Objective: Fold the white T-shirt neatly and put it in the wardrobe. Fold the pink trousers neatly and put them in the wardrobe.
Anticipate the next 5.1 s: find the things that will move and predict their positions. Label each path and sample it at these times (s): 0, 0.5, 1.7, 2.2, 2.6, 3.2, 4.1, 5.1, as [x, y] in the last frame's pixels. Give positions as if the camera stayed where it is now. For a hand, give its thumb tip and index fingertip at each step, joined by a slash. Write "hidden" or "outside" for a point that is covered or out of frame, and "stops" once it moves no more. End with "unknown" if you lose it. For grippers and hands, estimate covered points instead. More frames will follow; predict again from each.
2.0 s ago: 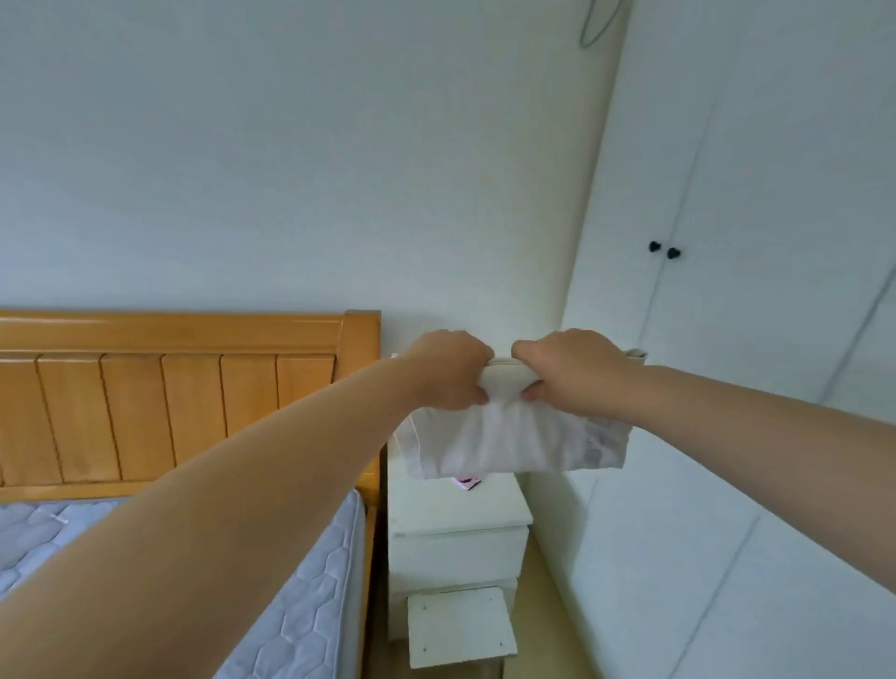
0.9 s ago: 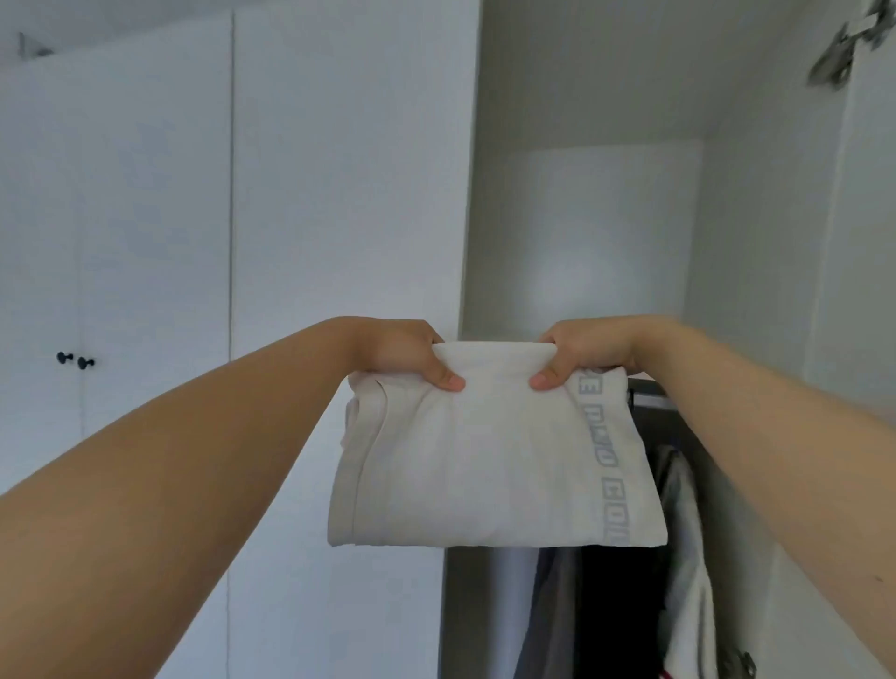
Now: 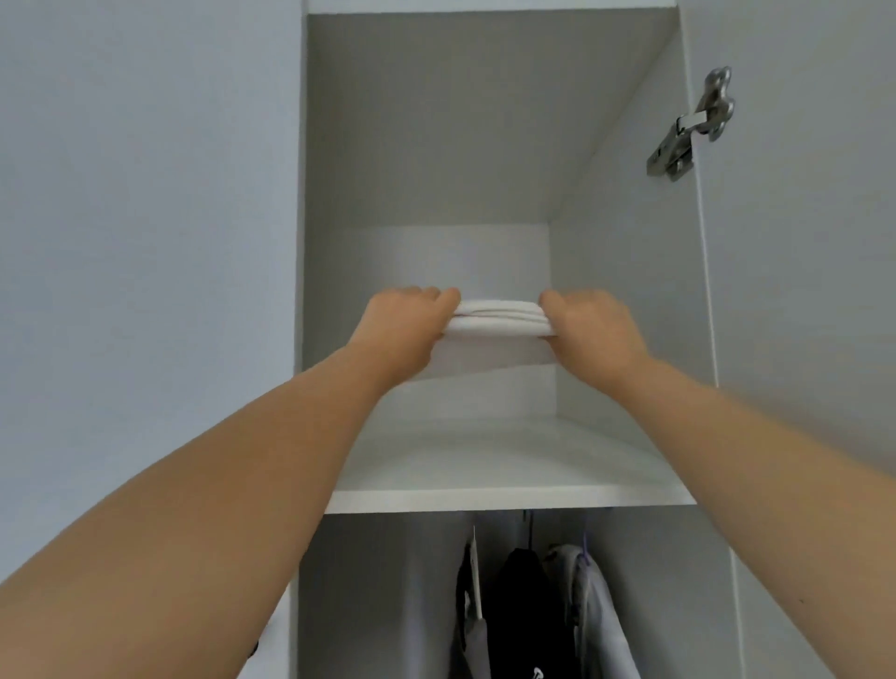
white T-shirt: [497, 332] [508, 436] [505, 411] [509, 411] [484, 415] [484, 415] hidden hidden
left hand: [432, 325]/[441, 303] [446, 444]/[447, 436] [478, 418]/[479, 412] [488, 424]/[487, 418] [469, 407]/[464, 381] [388, 382]/[405, 336] unknown
right hand: [557, 336]/[557, 314] [573, 457]/[582, 449] [543, 409]/[537, 407] [536, 420]/[529, 410] [503, 408]/[497, 390] [469, 388]/[472, 343] unknown

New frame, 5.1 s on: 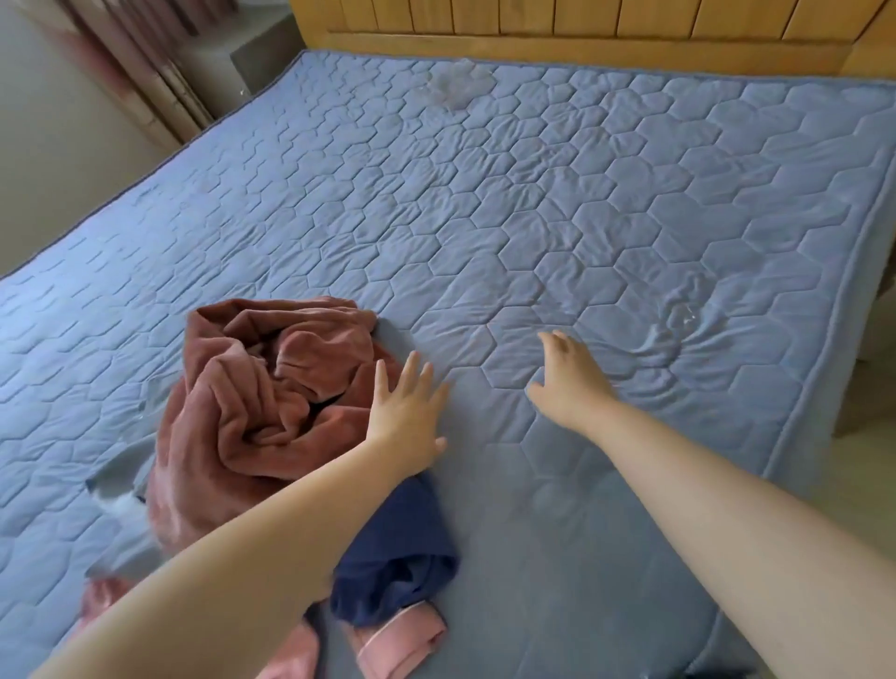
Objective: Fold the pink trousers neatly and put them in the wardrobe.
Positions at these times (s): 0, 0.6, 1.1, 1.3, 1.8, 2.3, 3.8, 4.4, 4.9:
pink fleece trousers: [266, 406] [236, 409] [509, 331] [564, 381] [554, 395] [553, 391] hidden hidden hidden
left hand: [446, 433]/[447, 372] [332, 425]/[345, 393] [545, 183]/[593, 107] [578, 328]/[572, 230] [518, 453]/[526, 359] [481, 442]/[487, 437] unknown
right hand: [531, 377]/[543, 332] [468, 414]/[477, 364] [601, 259]/[629, 187] [668, 356]/[726, 294] [592, 460]/[626, 375] [554, 497]/[567, 403] unknown

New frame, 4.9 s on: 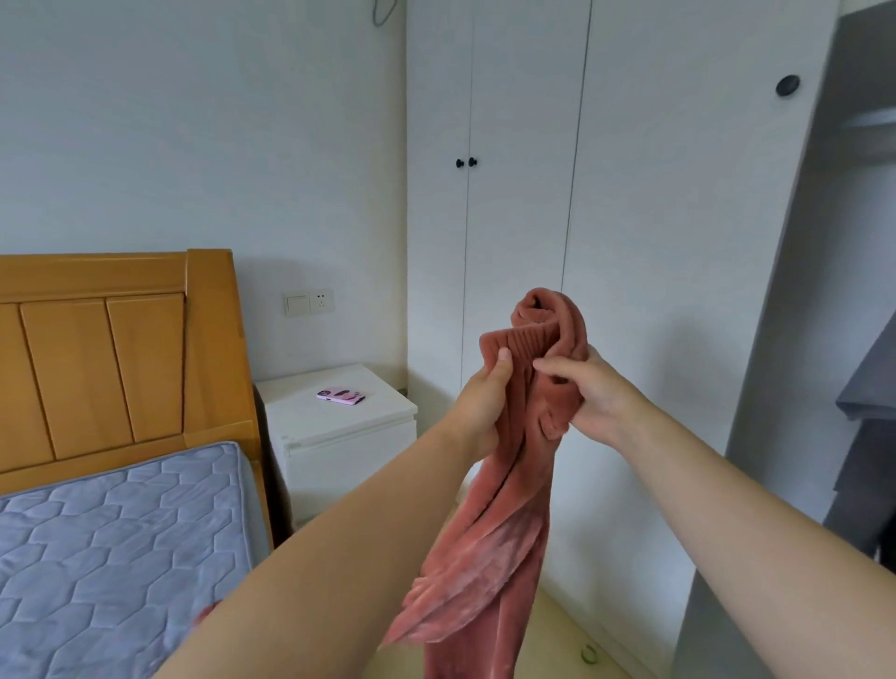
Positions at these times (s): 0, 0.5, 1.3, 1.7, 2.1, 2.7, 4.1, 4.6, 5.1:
pink fleece trousers: [504, 497] [481, 454] outside outside outside [100, 569] outside outside outside
left hand: [505, 350]/[532, 363] [400, 255]/[426, 273] unknown
right hand: [532, 362]/[532, 343] [527, 294]/[523, 282] unknown

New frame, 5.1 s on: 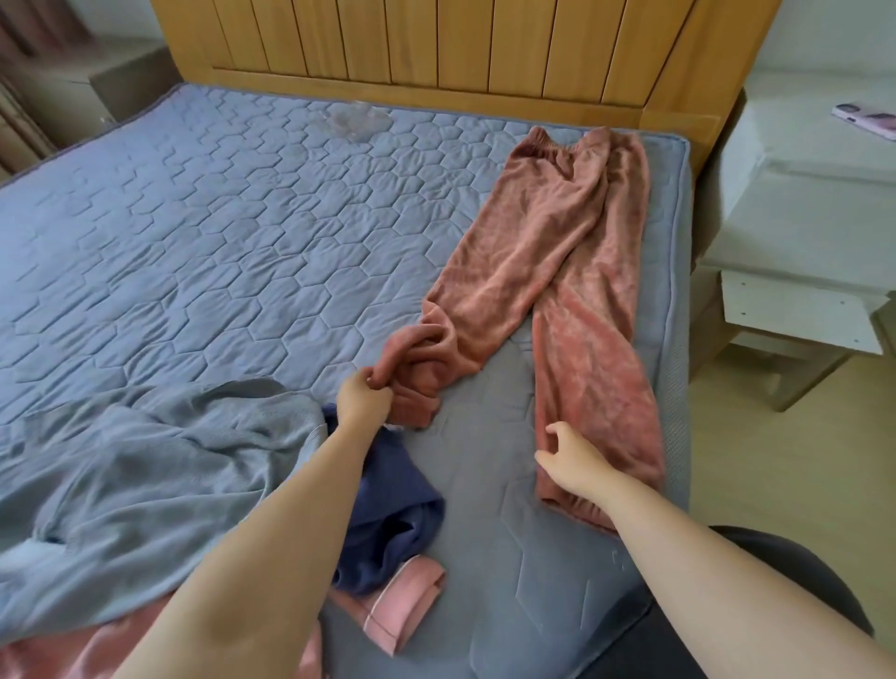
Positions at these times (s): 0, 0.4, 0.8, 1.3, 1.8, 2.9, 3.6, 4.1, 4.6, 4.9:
pink fleece trousers: [546, 291] [536, 306] [531, 296] [537, 318] [543, 308] [546, 341] [534, 330] [527, 343] [538, 336] [556, 327]
left hand: [386, 395]/[384, 377] [439, 465]/[443, 480] [418, 451]/[407, 452] [482, 495]/[478, 446] [453, 463]/[453, 454] [525, 432]/[502, 461] [362, 486]/[352, 491] [407, 494]/[380, 506] [507, 394]/[495, 362] [544, 311]/[521, 286]
right hand: [538, 449]/[549, 426] [530, 411]/[525, 434] [488, 382]/[500, 399] [512, 459]/[539, 454] [518, 479]/[524, 463] [596, 471]/[639, 424] [439, 475]/[461, 472] [459, 502]/[474, 510] [561, 410]/[568, 381] [582, 326]/[586, 301]

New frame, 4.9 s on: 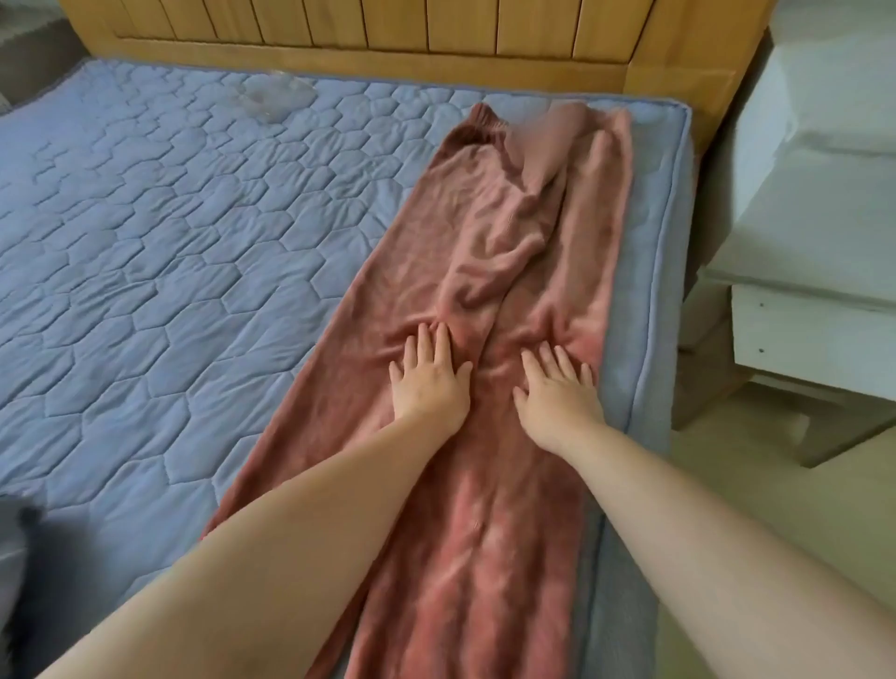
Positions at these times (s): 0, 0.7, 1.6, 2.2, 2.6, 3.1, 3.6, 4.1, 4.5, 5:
pink fleece trousers: [483, 378] [511, 294] [529, 281] [538, 272] [515, 269] [521, 253] [480, 242] [501, 255] [503, 227] [497, 271]
left hand: [465, 357]/[437, 319] [495, 274]/[462, 244] [634, 290]/[629, 293] [515, 218]/[516, 219] [454, 213]/[445, 209] [409, 171]/[406, 175] [542, 153]/[515, 152] [630, 151]/[622, 159] [522, 180]/[523, 185] [366, 302]/[316, 295]
right hand: [518, 378]/[528, 339] [536, 287]/[543, 255] [652, 213]/[637, 220] [561, 176]/[533, 178] [503, 130]/[499, 122] [481, 108]/[487, 109] [515, 124]/[532, 131] [613, 107]/[620, 113] [547, 149]/[523, 157] [452, 176]/[432, 162]

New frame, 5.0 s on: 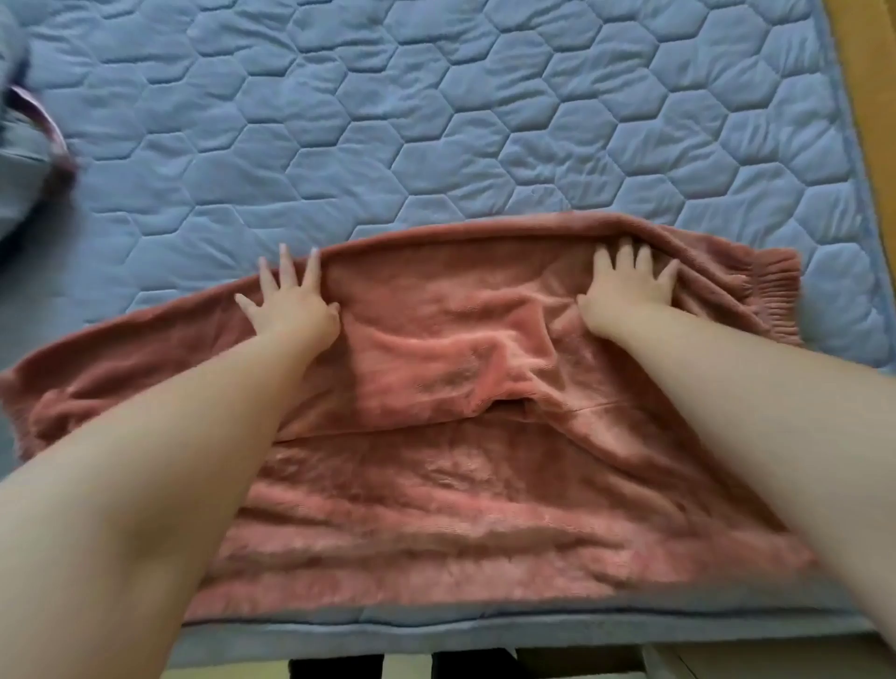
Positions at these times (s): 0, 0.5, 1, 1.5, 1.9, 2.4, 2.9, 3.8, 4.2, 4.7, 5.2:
pink fleece trousers: [448, 420] [397, 434] [275, 439] [284, 426] [324, 438] [336, 459] [322, 483] [265, 339] [201, 350] [245, 354] [307, 350]
left hand: [334, 300]/[309, 246] [201, 371]/[187, 321] [17, 370]/[16, 367] [126, 484]/[147, 470] [113, 553]/[153, 501] [137, 593]/[169, 532] [18, 670]/[24, 663] [18, 346]/outside outside [8, 347]/[8, 358] [159, 384]/[179, 327]
right hand: [588, 286]/[610, 241] [355, 350]/[368, 301] [180, 297]/[192, 289] [198, 483]/[214, 448] [257, 616]/[266, 535] [309, 577]/[298, 558] [301, 601]/[299, 576] [196, 356]/[205, 311] [181, 404]/[154, 387] [149, 433]/[144, 392] [249, 425]/[258, 376]

